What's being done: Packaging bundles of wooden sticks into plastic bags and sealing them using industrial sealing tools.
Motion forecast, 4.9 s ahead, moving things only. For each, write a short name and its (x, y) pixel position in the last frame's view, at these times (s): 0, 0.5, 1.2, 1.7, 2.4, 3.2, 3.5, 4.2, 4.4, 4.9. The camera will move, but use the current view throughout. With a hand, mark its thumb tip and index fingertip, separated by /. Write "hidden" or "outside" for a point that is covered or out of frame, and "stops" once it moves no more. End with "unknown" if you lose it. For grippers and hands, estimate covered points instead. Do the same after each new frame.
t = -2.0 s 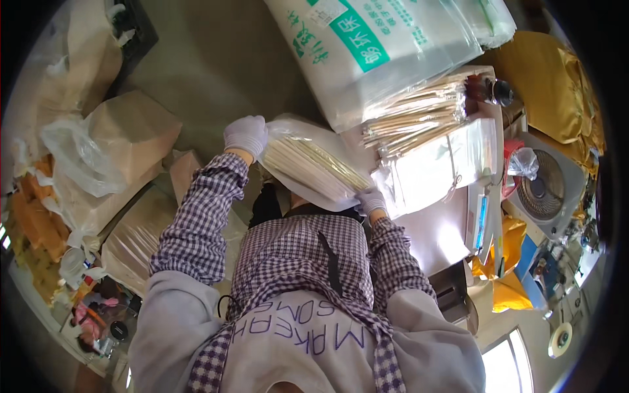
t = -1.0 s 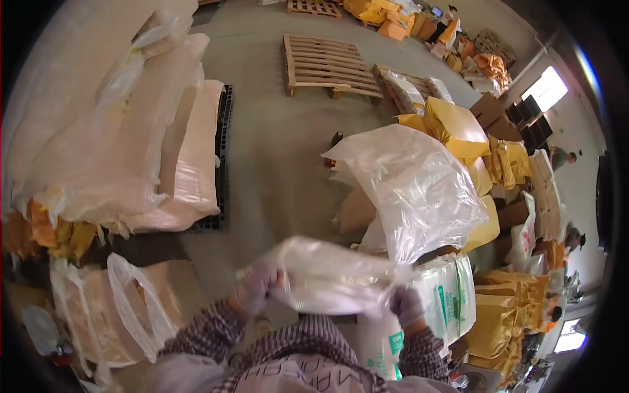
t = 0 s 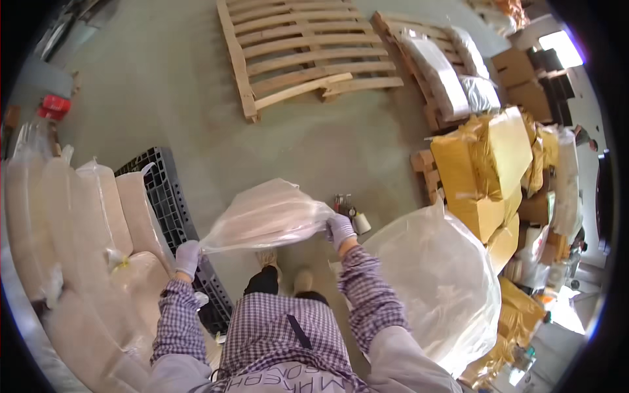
large plastic sack of wooden sticks: (267, 216) (264, 188) (270, 177) (256, 197) (254, 202) (248, 203) (236, 196) (229, 198) (235, 199) (257, 204)
red and black handheld bag stitcher: (347, 212) (347, 212) (337, 216) (367, 206) (334, 179) (301, 195) (279, 194) (209, 195) (189, 193) (173, 193)
left hand: (205, 255)/(204, 260) (289, 201)/(291, 179) (291, 195)/(295, 185) (318, 205)/(316, 195) (324, 205)/(322, 207) (264, 228)/(264, 223) (223, 227)/(224, 221) (228, 216)/(229, 203) (252, 222)/(253, 211) (223, 215)/(227, 216)
right hand: (322, 223)/(320, 228) (309, 205)/(308, 205) (339, 229)/(340, 229) (369, 235)/(374, 223) (339, 212)/(343, 195) (314, 213)/(317, 205) (293, 217)/(296, 208) (229, 216)/(235, 209) (209, 208)/(214, 202) (213, 234)/(212, 225)

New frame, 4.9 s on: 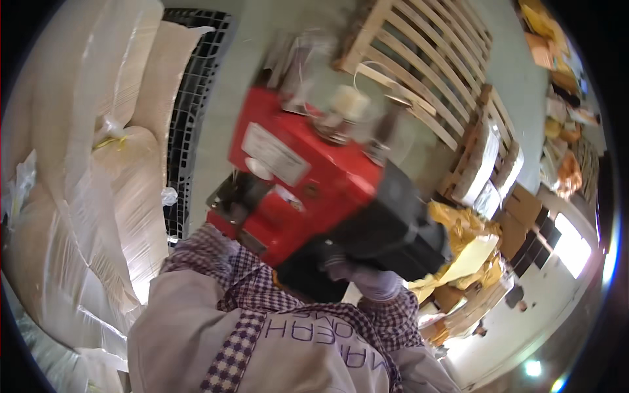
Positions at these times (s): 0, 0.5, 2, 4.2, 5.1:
large plastic sack of wooden sticks: (300, 159) (321, 185) (504, 80) hidden hidden
red and black handheld bag stitcher: (324, 196) (365, 200) hidden hidden hidden
left hand: (276, 162)/(275, 161) (285, 160)/(282, 151) (524, 36)/(520, 40) (314, 258)/(315, 254) (248, 348)/(247, 348)
right hand: (351, 273)/(337, 247) (363, 200)/(363, 201) (484, 138)/(479, 130) (128, 242)/(123, 242) (184, 372)/(185, 371)

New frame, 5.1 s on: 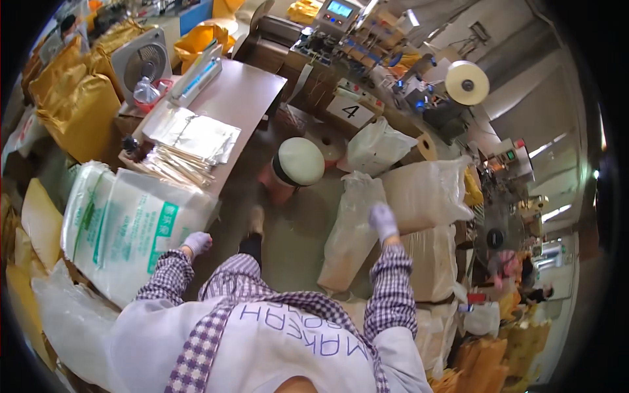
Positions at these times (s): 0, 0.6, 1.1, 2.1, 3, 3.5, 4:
bundle of wrapped wooden sticks: hidden hidden (237, 61) (221, 96) (212, 109) (238, 90) (249, 114)
left hand: (209, 238)/(209, 243) (242, 134)/(239, 142) (234, 88)/(223, 87) (205, 100)/(189, 103) (204, 110)/(195, 118) (246, 103)/(222, 98) (200, 145)/(193, 149)
right hand: (371, 209)/(368, 210) (325, 94)/(326, 94) (242, 67)/(248, 58) (221, 94)/(219, 79) (205, 106)/(199, 107) (246, 97)/(220, 82) (230, 114)/(228, 117)

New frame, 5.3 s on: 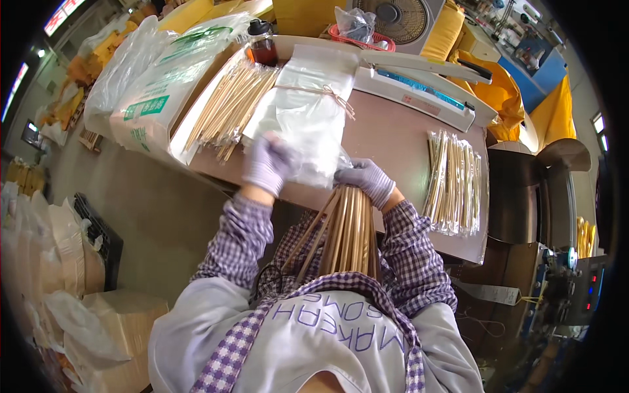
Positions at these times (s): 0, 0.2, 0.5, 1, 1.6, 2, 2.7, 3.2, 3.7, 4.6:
bundle of wrapped wooden sticks: (348, 226) (348, 235) (351, 224) (380, 160) (378, 162) (380, 162) (385, 148) (375, 152) (378, 171) hidden
bundle of wrapped wooden sticks: (453, 183) (453, 183) (453, 183) (453, 183) (453, 183) (448, 184) (437, 176) (391, 243) (367, 230) hidden
small clear plastic bag: (305, 118) (311, 125) (349, 173) (378, 142) (378, 148) (381, 149) (387, 139) (376, 145) (373, 196) (425, 155)
left hand: (272, 131)/(274, 139) (319, 143)/(325, 149) (344, 246)/(346, 241) (377, 151)/(379, 153) (377, 165)/(371, 166) (402, 165)/(389, 162) (432, 179)/(437, 185) (375, 201)/(369, 182) (364, 269)/(361, 264) (395, 70)/(394, 74)
right hand: (337, 175)/(335, 179) (350, 182)/(335, 186) (370, 220)/(360, 199) (399, 189)/(395, 177) (362, 221)/(372, 199) (461, 165)/(478, 164) (443, 174)/(460, 152) (410, 186)/(401, 184) (372, 273)/(387, 254) (481, 108)/(481, 112)

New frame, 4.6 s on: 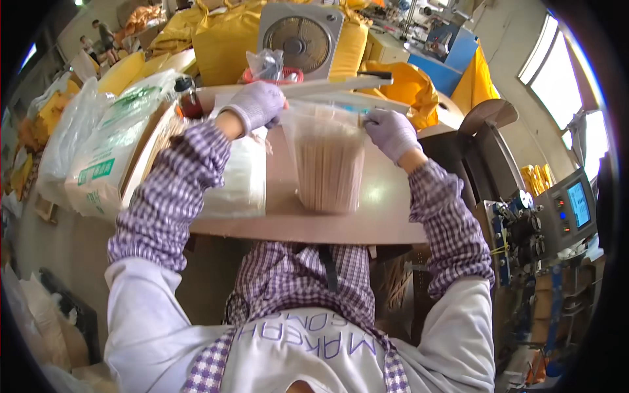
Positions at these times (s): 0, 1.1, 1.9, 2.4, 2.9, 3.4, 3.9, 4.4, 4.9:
small clear plastic bag: (327, 159) (326, 137) (318, 156) stops
white and blue lever heat sealer: (329, 96) (324, 100) (300, 112) (329, 102) (316, 107) stops
large plastic bag with green print: (113, 147) (113, 147) (113, 147) (113, 147) (105, 186) (82, 210) (133, 187) (145, 191) (143, 190)
left hand: (285, 96)/(285, 100) (314, 115)/(318, 119) (82, 261)/(79, 266) (155, 267)/(164, 265) (135, 270)/(135, 267) (91, 301)/(87, 290) (157, 246)/(156, 246) (202, 208)/(192, 212) (205, 219)/(199, 213)
right hand: (373, 103)/(375, 105) (376, 63)/(372, 50) (352, 111)/(351, 90) (374, 113)/(377, 90) (274, 109)/(266, 79) (124, 254)/(117, 248) (180, 166)/(180, 166) (199, 200)/(204, 210) (187, 210)/(194, 215)

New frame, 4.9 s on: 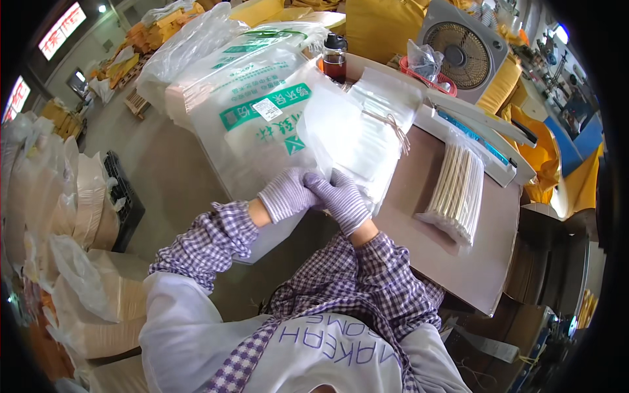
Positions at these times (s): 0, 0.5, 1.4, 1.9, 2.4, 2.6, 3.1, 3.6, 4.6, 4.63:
small clear plastic bag: (456, 190) (448, 187) (348, 259) (331, 199) (287, 77) (219, 134) hidden hidden hidden hidden
large plastic bag with green print: (270, 133) (294, 151) (268, 129) (290, 164) (329, 137) (284, 174) (234, 203) (247, 181) stops
bundle of wrapped wooden sticks: hidden hidden (525, 278) (525, 278) (525, 278) (525, 278) (525, 278) (525, 278) (538, 231) (543, 232)
left hand: (323, 194)/(320, 184) (258, 140)/(261, 131) (357, 173)/(372, 170) (392, 325)/(404, 319) (313, 290)/(325, 285) (345, 341)/(364, 330) (296, 282)/(300, 280) (425, 286)/(426, 280) (542, 239)/(542, 230) (540, 241)/(540, 227)
right hand: (311, 176)/(314, 184) (440, 182)/(458, 173) (381, 294)/(370, 255) (352, 180)/(351, 175) (342, 121)/(349, 111) (228, 165)/(234, 143) (230, 215)/(223, 201) (468, 262)/(486, 249) (543, 231)/(539, 219) (541, 231)/(543, 218)

